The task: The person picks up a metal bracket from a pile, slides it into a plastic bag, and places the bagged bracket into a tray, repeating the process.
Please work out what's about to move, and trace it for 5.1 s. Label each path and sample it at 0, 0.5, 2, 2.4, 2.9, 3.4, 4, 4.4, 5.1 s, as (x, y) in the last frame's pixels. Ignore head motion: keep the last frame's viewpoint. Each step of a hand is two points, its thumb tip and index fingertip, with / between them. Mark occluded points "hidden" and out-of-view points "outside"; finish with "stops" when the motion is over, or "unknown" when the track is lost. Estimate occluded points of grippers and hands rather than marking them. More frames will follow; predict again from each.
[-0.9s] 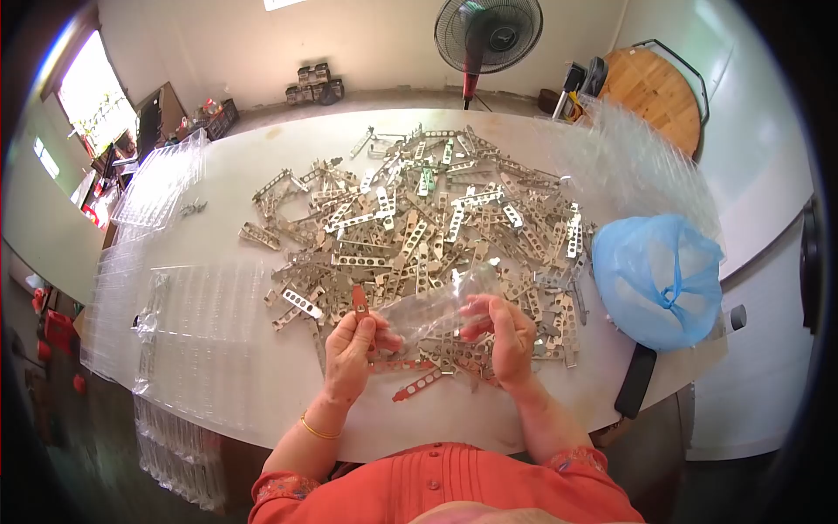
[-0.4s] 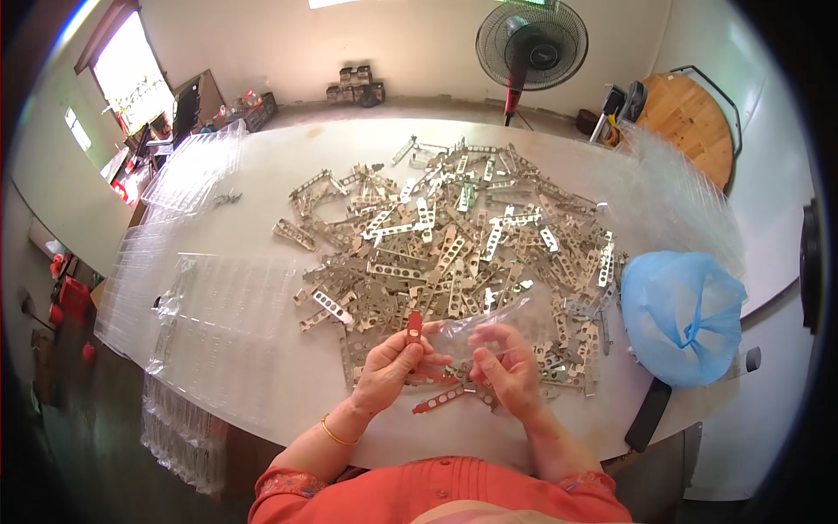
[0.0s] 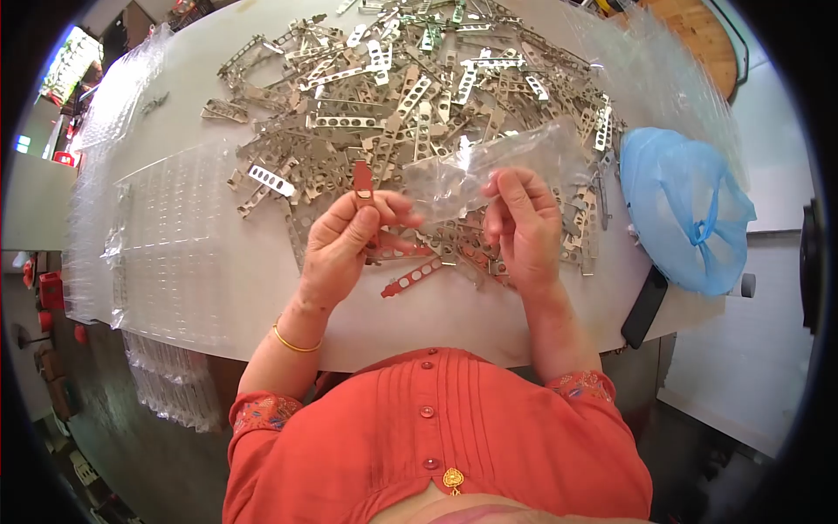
perforated metal bracket: (364, 194) (401, 227) (413, 253) (431, 249) (434, 234) (440, 238) (448, 241) (446, 240) (444, 233)
small clear plastic bag: (487, 173) (493, 170) (493, 215) (476, 223) (457, 220) (456, 229) (455, 235) (450, 237) (441, 236)
left hand: (367, 205)/(386, 214) (403, 231)/(418, 235) (416, 258)/(423, 208) (421, 262)/(427, 231) (416, 249)/(417, 223) (416, 255)/(418, 242) (429, 264)/(435, 233) (422, 269)/(431, 243) (417, 252)/(429, 240)
right hand: (509, 178)/(497, 181) (528, 171)/(513, 170) (450, 233)/(447, 228) (427, 268)/(425, 253) (434, 252)/(424, 222) (427, 262)/(422, 231) (431, 262)/(416, 222) (426, 271)/(410, 224) (458, 221)/(457, 226)

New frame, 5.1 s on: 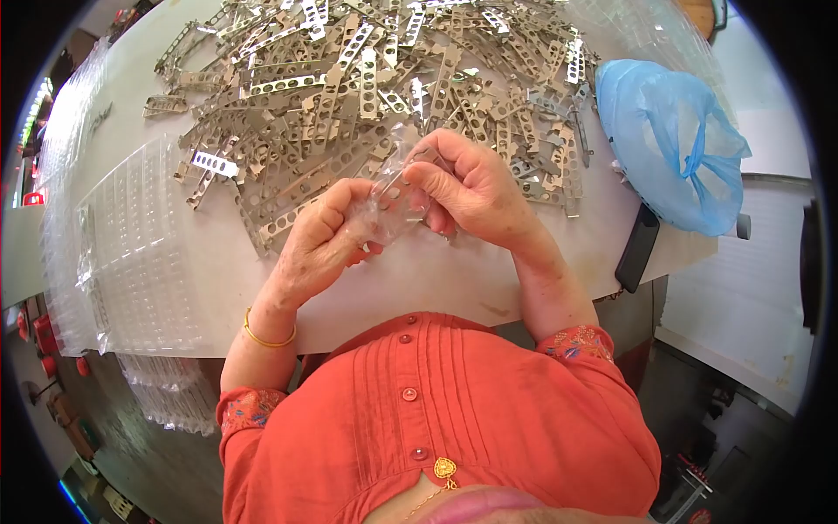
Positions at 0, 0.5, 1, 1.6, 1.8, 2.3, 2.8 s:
perforated metal bracket: (399, 187) (393, 181) (404, 150) (418, 140) (394, 176) (366, 246) (100, 267)
small clear plastic bag: (397, 191) (385, 194) (397, 163) (394, 154) (384, 179) (364, 234) (100, 267)
left hand: (372, 213)/(385, 197) (340, 189)/(350, 184) (342, 187)/(339, 183) (274, 170)/(272, 148) (326, 198)/(324, 165) (335, 289)/(333, 273) (112, 295)/(112, 287)
right hand: (412, 170)/(414, 177) (422, 158)/(423, 171) (453, 123)/(446, 138) (468, 128)/(465, 129) (433, 163)/(433, 161) (370, 266)/(364, 253) (381, 301)/(381, 297)

